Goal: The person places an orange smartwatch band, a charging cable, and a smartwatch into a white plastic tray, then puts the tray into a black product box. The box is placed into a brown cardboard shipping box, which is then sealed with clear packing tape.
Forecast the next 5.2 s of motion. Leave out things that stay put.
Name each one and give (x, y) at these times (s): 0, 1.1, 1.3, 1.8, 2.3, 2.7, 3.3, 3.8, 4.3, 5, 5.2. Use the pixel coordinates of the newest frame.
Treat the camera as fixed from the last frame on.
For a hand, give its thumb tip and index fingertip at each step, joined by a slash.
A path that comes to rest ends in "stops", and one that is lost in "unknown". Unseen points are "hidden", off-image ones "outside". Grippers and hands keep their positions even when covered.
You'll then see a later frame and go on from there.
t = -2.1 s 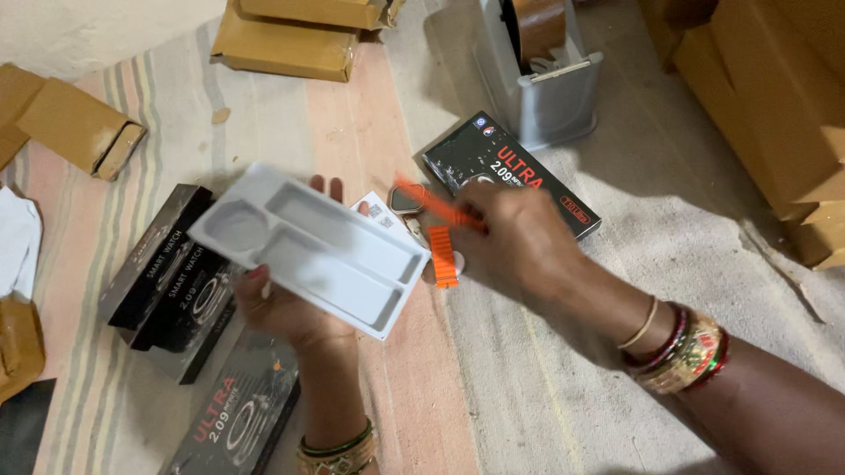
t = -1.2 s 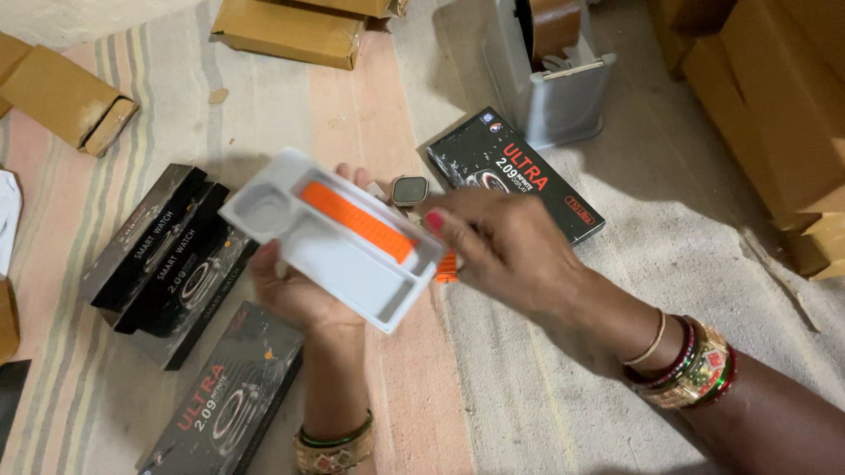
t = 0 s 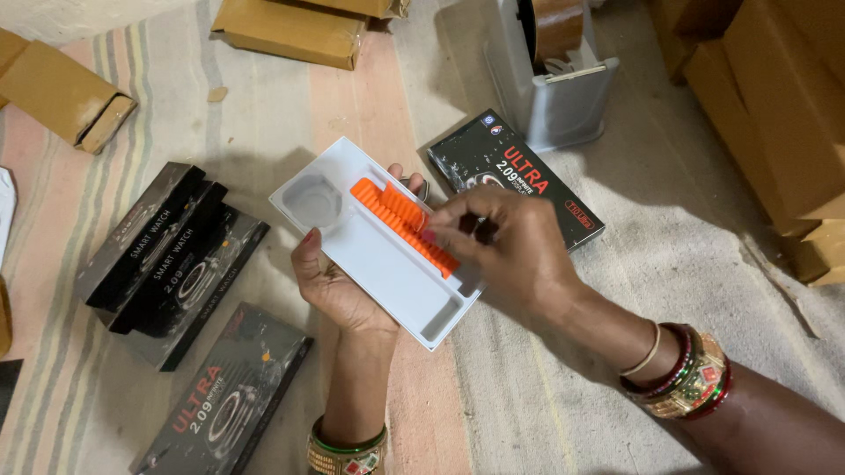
white plastic tray: (376, 243) (292, 242) (316, 243) (367, 246) (255, 249) (281, 246) (368, 246) (385, 251) (426, 265) (447, 273) (442, 273)
long orange watch strap: (400, 230) (314, 227) (335, 227) (385, 217) (278, 230) (303, 228) (391, 235) (409, 243) (449, 259) (474, 276) (466, 274)
orange watch strap with buckle: (409, 214) (322, 221) (346, 224) (400, 224) (284, 227) (306, 226) (392, 234) (410, 239) (447, 259) (467, 271) (462, 273)
white charging cable: hidden (419, 227) (436, 198) (384, 272) (300, 266) (323, 265) (389, 280) (398, 288) (428, 304) (445, 310) (439, 311)
smartwatch body: (421, 189) (421, 189) (421, 189) (421, 189) (421, 189) (445, 161) (490, 111) (482, 125) (470, 143) (397, 195) (394, 196)
left hand: (310, 236)/(360, 168) (217, 253)/(245, 179) (243, 249)/(281, 176) (310, 234)/(357, 170) (180, 273)/(204, 193) (202, 261)/(228, 184) (290, 227)/(353, 163) (314, 217)/(378, 168) (360, 222)/(428, 188) (363, 219)/(411, 203) (355, 201)/(410, 192)
right hand: (443, 235)/(435, 230) (431, 263)/(440, 254) (452, 215)/(440, 208) (407, 285)/(407, 264) (424, 264)/(414, 218) (406, 231)/(374, 178) (538, 40)/(465, 80) (482, 98)/(438, 74) (459, 84)/(447, 124) (400, 185)/(404, 168) (405, 181)/(399, 164)

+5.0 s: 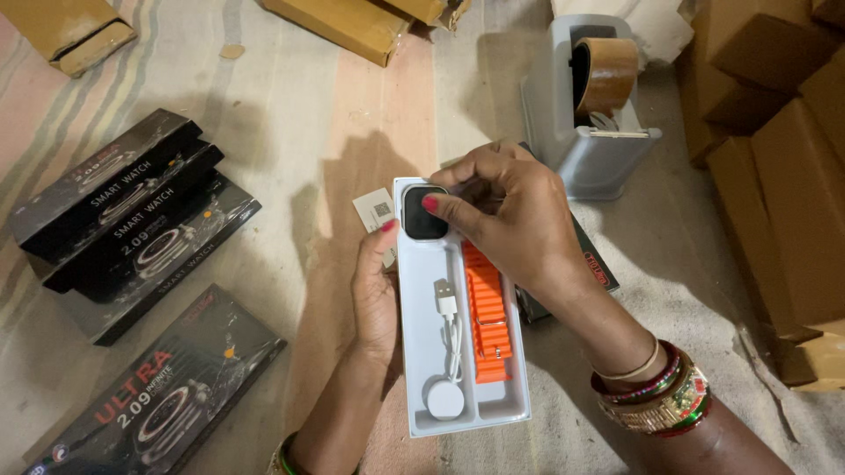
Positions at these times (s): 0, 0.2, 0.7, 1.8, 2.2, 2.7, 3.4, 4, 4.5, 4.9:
white plastic tray: (458, 306) (453, 305) (302, 243) (352, 243) (353, 245) (357, 282) hidden hidden hidden hidden
long orange watch strap: (486, 317) (478, 312) (337, 233) (379, 234) (383, 235) hidden hidden hidden hidden hidden
orange watch strap with buckle: (490, 314) (483, 315) (348, 236) (391, 237) (394, 239) hidden hidden hidden hidden hidden
white charging cable: (449, 346) (442, 345) (329, 279) hidden hidden hidden hidden hidden hidden hidden
smartwatch body: (425, 212) (420, 212) (233, 188) (280, 201) (287, 200) hidden hidden hidden hidden hidden
white instruction leaflet: (376, 214) (376, 214) (384, 220) (361, 270) (366, 270) hidden hidden hidden hidden hidden
black ULTRA smartwatch box: (581, 257) (581, 257) (581, 257) (525, 238) (461, 238) (384, 262) (411, 230) (507, 171) (489, 162) (546, 123)
brown cardboard shipping box: (422, 8) (422, 8) (422, 8) (422, 8) (422, 8) (422, 8) (422, 8) outside outside (321, 281)
left hand: (385, 230)/(436, 224) (381, 208)/(436, 212) (188, 202)/(277, 158) (234, 212)/(319, 166) (244, 214)/(319, 172) (294, 208)/(361, 181) (348, 186)/(343, 179) outside/(431, 27) (341, 42)/(368, 38) (517, 300)/(528, 292)
right hand: (436, 206)/(443, 188) (442, 202)/(440, 183) (406, 282)/(417, 258) (487, 258)/(533, 180) (444, 275)/(466, 190) (388, 307)/(405, 203) (440, 242)/(425, 233) (467, 222)/(461, 208) (467, 205)/(454, 189) (574, 109)/(586, 79)

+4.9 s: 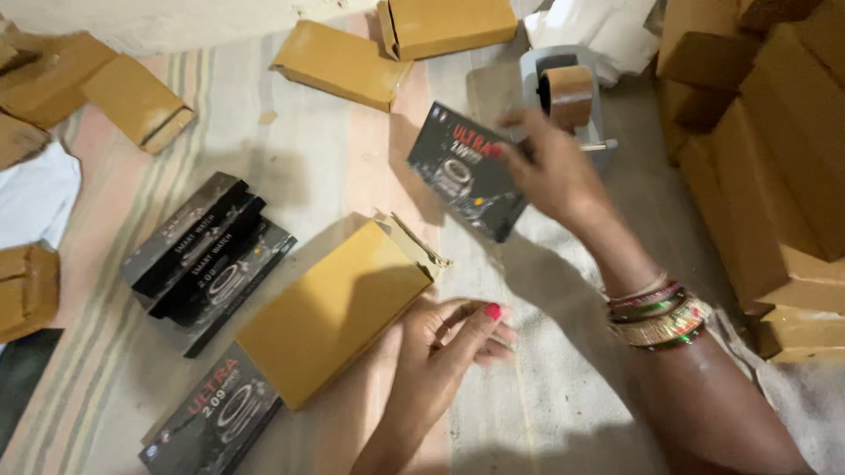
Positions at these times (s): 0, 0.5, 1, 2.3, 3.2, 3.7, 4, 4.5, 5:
black ULTRA smartwatch box: (473, 170) (497, 220) (555, 217) (562, 285) (527, 296) (480, 283) (483, 297) (487, 306) hidden
brown cardboard shipping box: (337, 310) (334, 340) (391, 319) (385, 341) (383, 342) (374, 337) (404, 335) stops
left hand: (477, 299)/(494, 293) (437, 322)/(386, 259) (488, 315)/(464, 271) (487, 357)/(453, 267) (487, 391)/(466, 257) (455, 373)/(419, 245) (493, 368)/(453, 241) (495, 377)/(463, 261) (493, 367)/(478, 282)
right hand: (503, 151)/(509, 127) (546, 167)/(550, 168) (612, 145)/(615, 148) (615, 226)/(615, 241) (547, 236)/(548, 251) (524, 262)/(525, 253) (496, 303)/(488, 288) (500, 325)/(481, 307) (508, 293)/(509, 284)

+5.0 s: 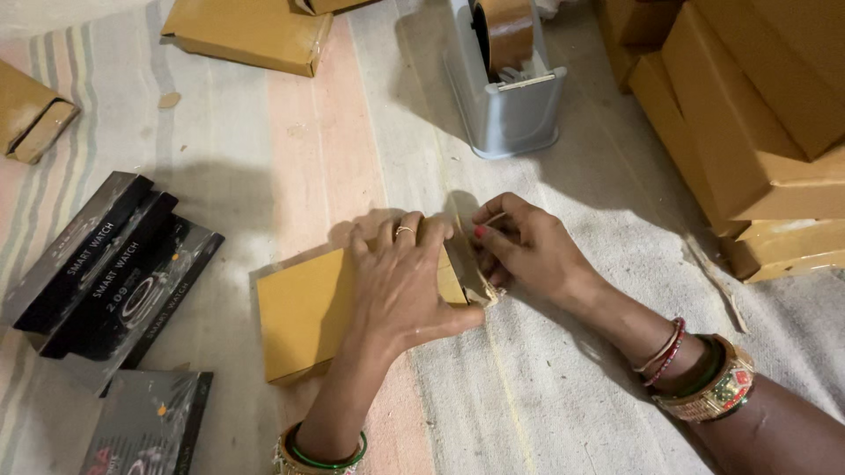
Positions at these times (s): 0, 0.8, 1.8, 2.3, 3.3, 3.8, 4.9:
brown cardboard shipping box: (363, 298) (362, 298) (361, 297) (360, 299) (374, 299) (410, 309) (389, 299)
left hand: (465, 324)/(444, 230) (481, 336)/(455, 219) (478, 332)/(449, 221) (478, 334)/(460, 224) (398, 337)/(412, 229) (374, 278)/(369, 263) (474, 228)/(463, 213)
right hand: (479, 239)/(480, 229) (462, 257)/(465, 244) (492, 263)/(490, 217) (489, 260)/(490, 221) (497, 266)/(462, 248) (499, 240)/(489, 250) (519, 67)/(556, 77)

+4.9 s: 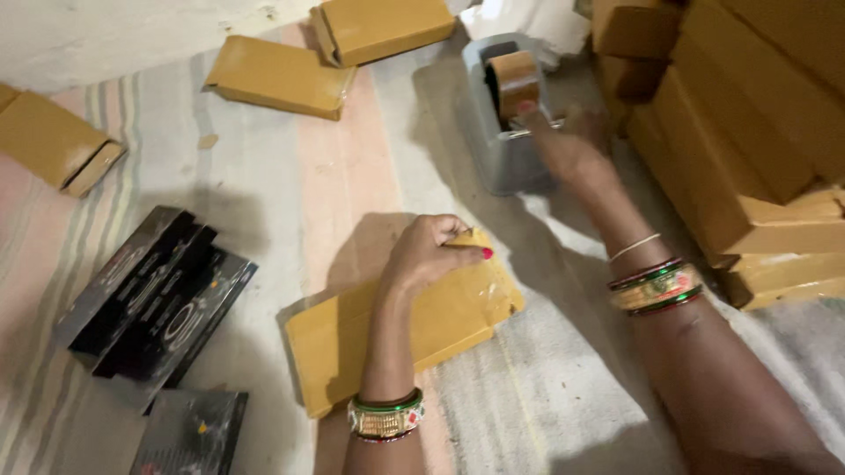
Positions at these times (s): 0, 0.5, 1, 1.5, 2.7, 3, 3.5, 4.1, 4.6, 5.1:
piece of clear tape: hidden (552, 109) (531, 164) (561, 193) (494, 236) (480, 241) (477, 243) (476, 229) stops
left hand: (482, 258)/(472, 243) (488, 259)/(476, 242) (486, 258)/(474, 244) (477, 244)/(480, 238) (471, 238)/(477, 233) (467, 227)/(473, 240) (472, 250)/(480, 246) (477, 237)/(480, 236) (471, 232)/(471, 216) (464, 233)/(469, 213)
right hand: (522, 114)/(556, 123) (579, 110)/(577, 95) (550, 159)/(548, 161) (571, 215)/(571, 217) (505, 246)/(493, 236) (493, 259)/(491, 243) (477, 254)/(483, 230) (499, 233)/(511, 133) (494, 242)/(514, 204) (494, 236)/(513, 203)

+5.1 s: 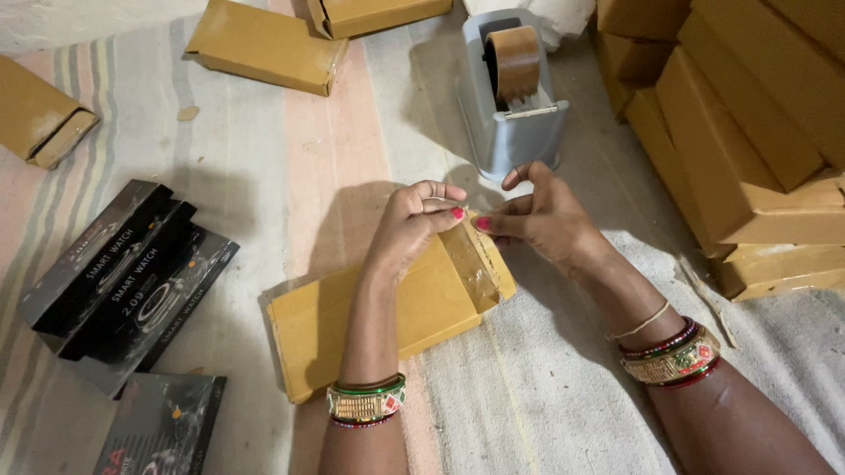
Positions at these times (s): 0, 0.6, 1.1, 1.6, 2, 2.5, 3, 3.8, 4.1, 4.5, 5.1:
piece of clear tape: (470, 215) (471, 198) (462, 208) (467, 213) (472, 212) (466, 213) (471, 218) stops
left hand: (456, 216)/(462, 195) (451, 211)/(455, 192) (452, 212)/(452, 202) (464, 227)/(460, 213) (464, 223)/(463, 221) (457, 219)/(461, 219) (471, 216)/(465, 214) (455, 213)/(456, 203) (459, 221)/(454, 216) (450, 214)/(457, 199) (457, 220)/(451, 190)
right hand: (488, 219)/(508, 185) (488, 219)/(478, 194) (465, 217)/(464, 212) (472, 209)/(475, 218) (513, 177)/(517, 171) (480, 222)/(480, 215) (483, 225)/(495, 194) (482, 233)/(496, 198) (480, 232)/(496, 200) (477, 234)/(493, 200) (479, 237)/(489, 200)

